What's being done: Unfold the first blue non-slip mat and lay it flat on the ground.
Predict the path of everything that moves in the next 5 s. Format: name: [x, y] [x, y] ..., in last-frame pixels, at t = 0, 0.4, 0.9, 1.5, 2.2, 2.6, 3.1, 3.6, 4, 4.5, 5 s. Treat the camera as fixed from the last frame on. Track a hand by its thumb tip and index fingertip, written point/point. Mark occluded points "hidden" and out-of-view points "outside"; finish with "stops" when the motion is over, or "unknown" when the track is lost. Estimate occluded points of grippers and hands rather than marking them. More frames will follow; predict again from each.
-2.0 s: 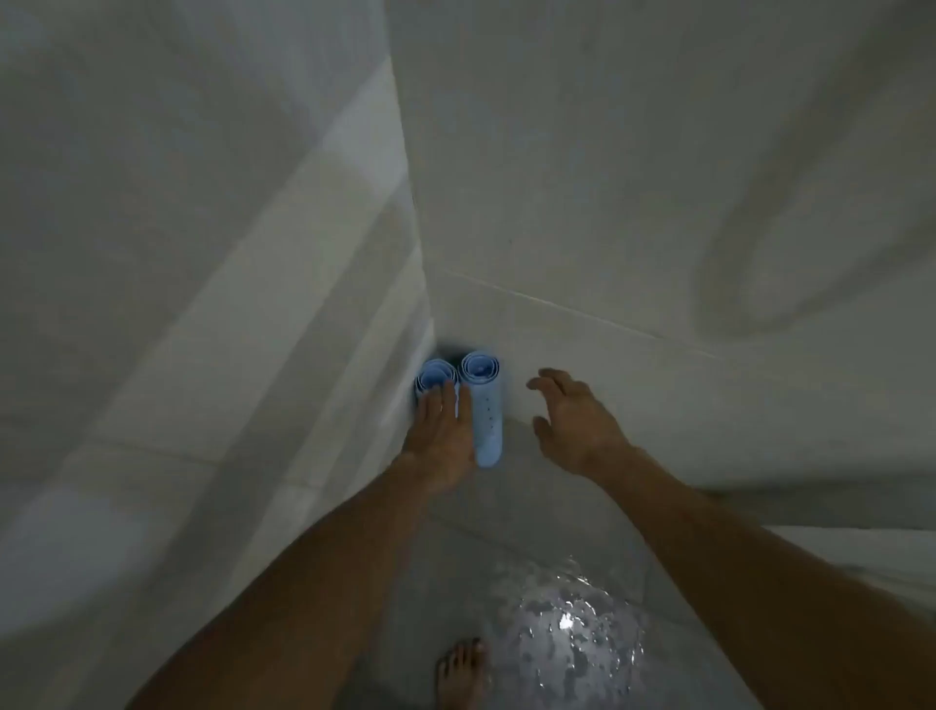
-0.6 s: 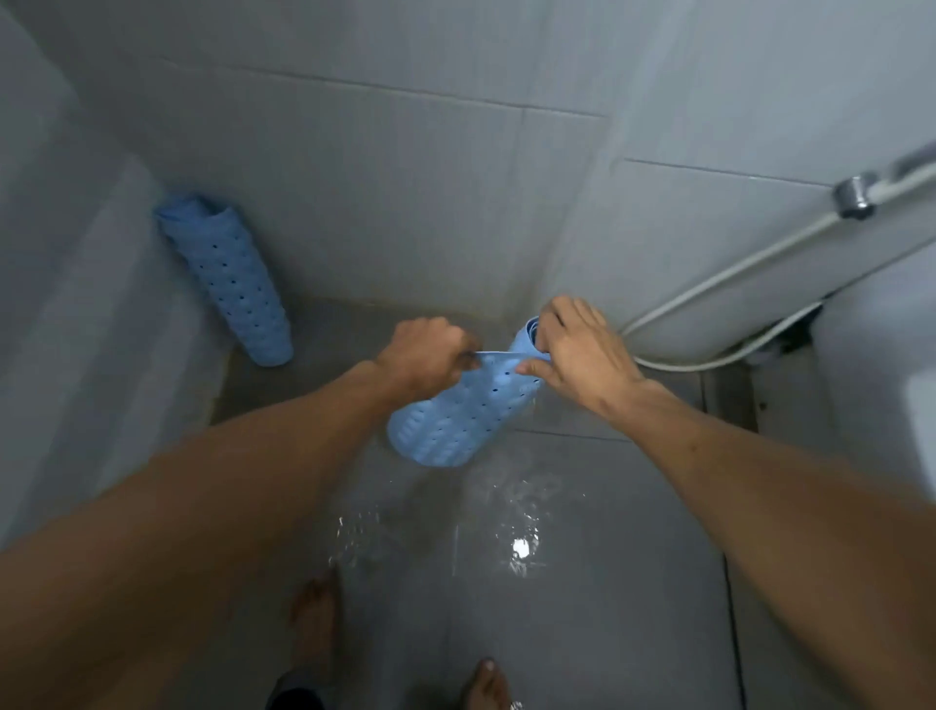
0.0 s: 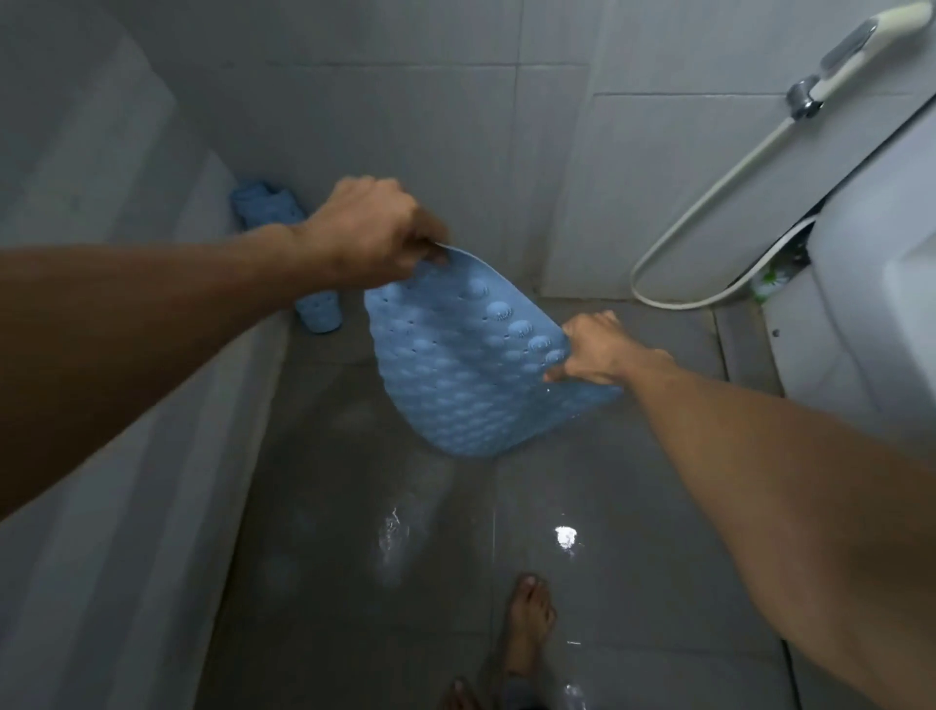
blue non-slip mat: [465, 359] [412, 375] [518, 492] [520, 445] [515, 433] [514, 420] [521, 420] [520, 419] stops
left hand: [442, 252]/[447, 243] [336, 249]/[341, 244] [397, 410]/[382, 412] [415, 365]/[406, 359] [470, 421]/[456, 399] [470, 408]/[459, 385] [468, 408]/[458, 387] [468, 408]/[458, 387] [467, 409]/[458, 387] [436, 360]/[427, 344] [447, 355]/[437, 338]
right hand: [538, 379]/[558, 363] [518, 458]/[524, 450] [612, 444]/[653, 448] [595, 372]/[622, 360] [551, 426]/[567, 404] [550, 416]/[568, 395] [552, 412]/[567, 391] [552, 411]/[567, 390] [551, 414]/[567, 394] [474, 367]/[483, 348] [462, 356]/[474, 340]

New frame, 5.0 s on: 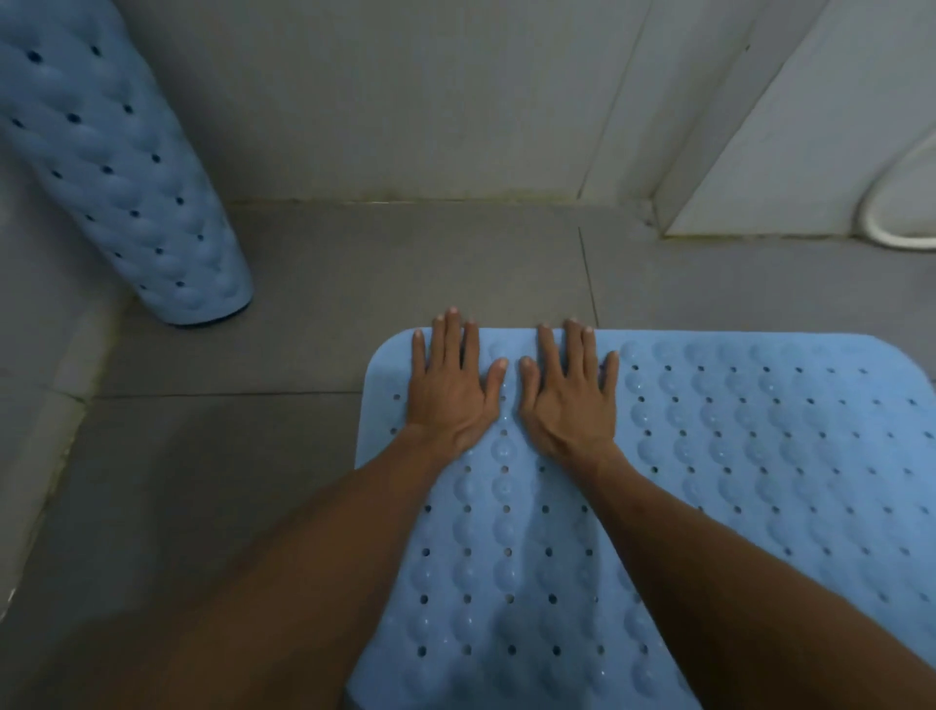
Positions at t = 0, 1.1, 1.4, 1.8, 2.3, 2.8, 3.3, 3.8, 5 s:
left hand: [497, 360]/[464, 324] [492, 361]/[468, 322] [486, 363]/[461, 320] [741, 365]/[686, 331] [772, 375]/[730, 326] [767, 379]/[731, 327] [772, 385]/[732, 350] [639, 512]/[600, 470] [638, 513]/[600, 465]
right hand: [529, 361]/[548, 325] [533, 363]/[543, 336] [559, 360]/[551, 341] [826, 378]/[822, 355] [822, 363]/[826, 348] [816, 370]/[813, 351] [833, 370]/[831, 351] [711, 503]/[726, 468] [701, 511]/[723, 468]

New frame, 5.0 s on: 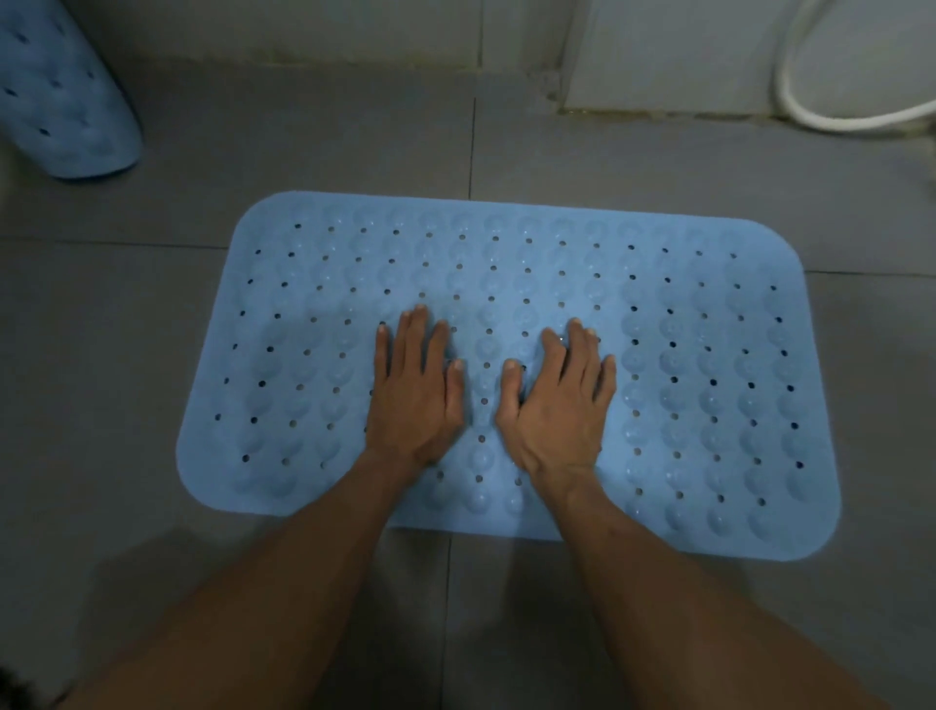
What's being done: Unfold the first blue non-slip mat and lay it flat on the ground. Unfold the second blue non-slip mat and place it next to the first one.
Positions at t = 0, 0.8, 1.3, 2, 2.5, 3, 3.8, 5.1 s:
blue non-slip mat: [61, 91] [61, 91] [61, 91] [61, 91] [117, 93] [172, 114] [604, 109] hidden

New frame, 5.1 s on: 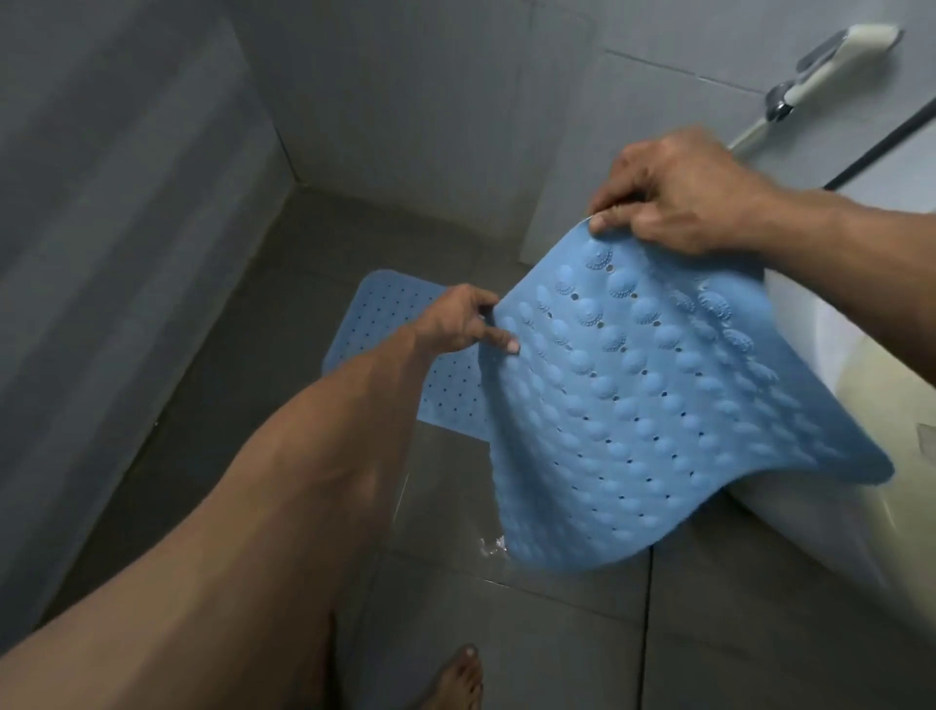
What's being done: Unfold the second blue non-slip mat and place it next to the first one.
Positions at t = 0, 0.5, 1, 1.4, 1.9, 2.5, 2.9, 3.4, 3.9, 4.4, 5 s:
blue non-slip mat: [636, 395] [588, 404] [406, 485] [433, 484] [427, 479] [414, 510] [416, 507] [412, 511] stops
left hand: [518, 357]/[513, 336] [399, 449]/[396, 439] [286, 445]/[292, 426] [363, 408]/[353, 389] [384, 407]/[372, 380] [378, 452]/[377, 418] [380, 451]/[377, 418] [374, 453]/[371, 420] [380, 448]/[373, 418] [389, 443]/[390, 412] [389, 446]/[389, 415]
right hand: [589, 225]/[584, 217] [657, 320]/[656, 313] [557, 487]/[561, 484] [529, 428]/[540, 430] [483, 439]/[496, 421] [470, 497]/[496, 478] [475, 490]/[498, 471] [470, 490]/[493, 472] [470, 486]/[493, 466] [463, 466]/[482, 446] [464, 468]/[482, 446]

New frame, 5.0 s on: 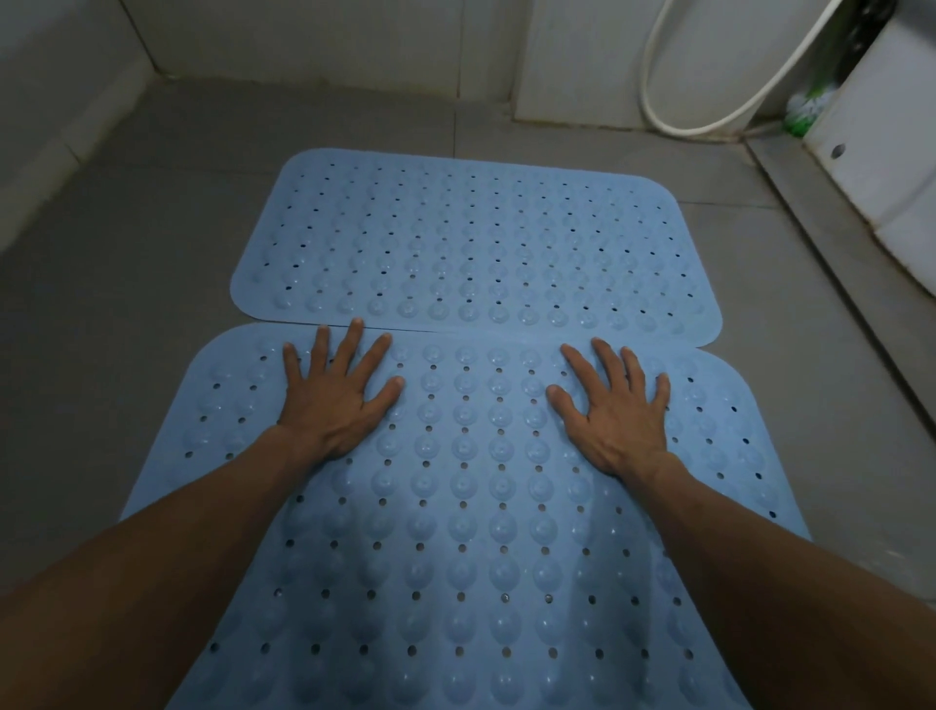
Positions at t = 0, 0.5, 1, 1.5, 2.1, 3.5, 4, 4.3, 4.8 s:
blue non-slip mat: [468, 509] [479, 503] [494, 498] stops
left hand: [396, 379]/[380, 328] [396, 377]/[383, 328] [341, 361]/[322, 314] [322, 358]/[292, 317] [341, 367]/[319, 319] [596, 381]/[557, 338] [592, 384]/[555, 342] [597, 384]/[552, 341] [465, 480]/[432, 432]
right hand: [555, 386]/[572, 344] [554, 387]/[574, 343] [455, 367]/[479, 324] [378, 365]/[403, 337] [376, 367]/[408, 342] [654, 379]/[659, 356] [644, 383]/[655, 358] [647, 384]/[659, 356] [562, 475]/[585, 436]

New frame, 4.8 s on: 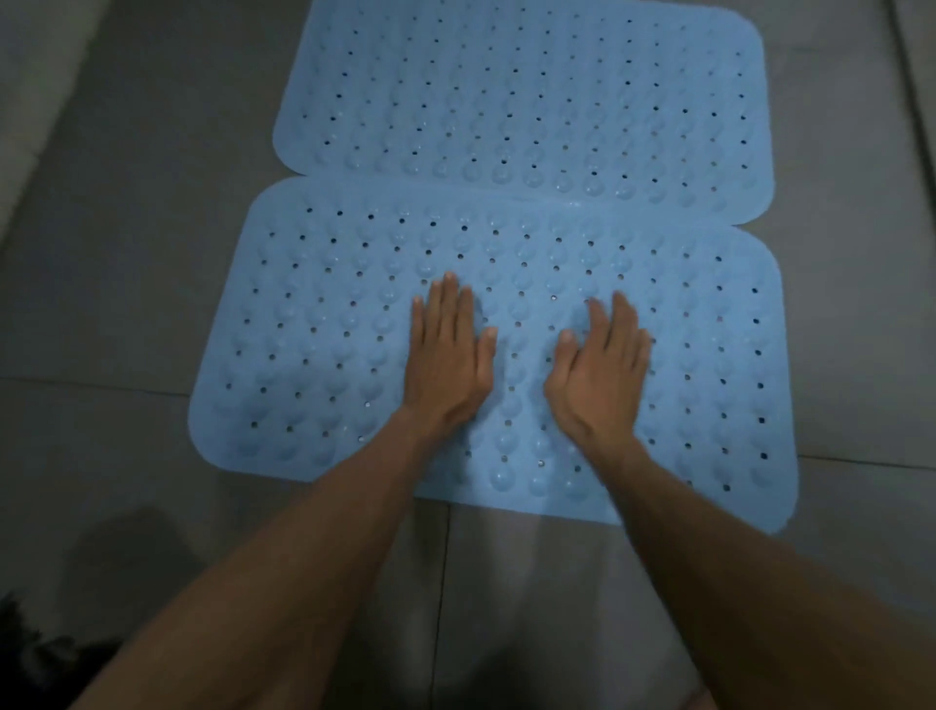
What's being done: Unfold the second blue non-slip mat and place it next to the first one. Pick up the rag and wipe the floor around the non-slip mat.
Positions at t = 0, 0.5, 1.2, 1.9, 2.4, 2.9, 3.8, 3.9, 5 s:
left hand: [485, 331]/[460, 290] [481, 357]/[448, 309] [482, 362]/[451, 308] [467, 336]/[440, 283] unknown
right hand: [571, 334]/[599, 303] [533, 362]/[550, 337] [531, 363]/[559, 337] [555, 340]/[571, 316] unknown

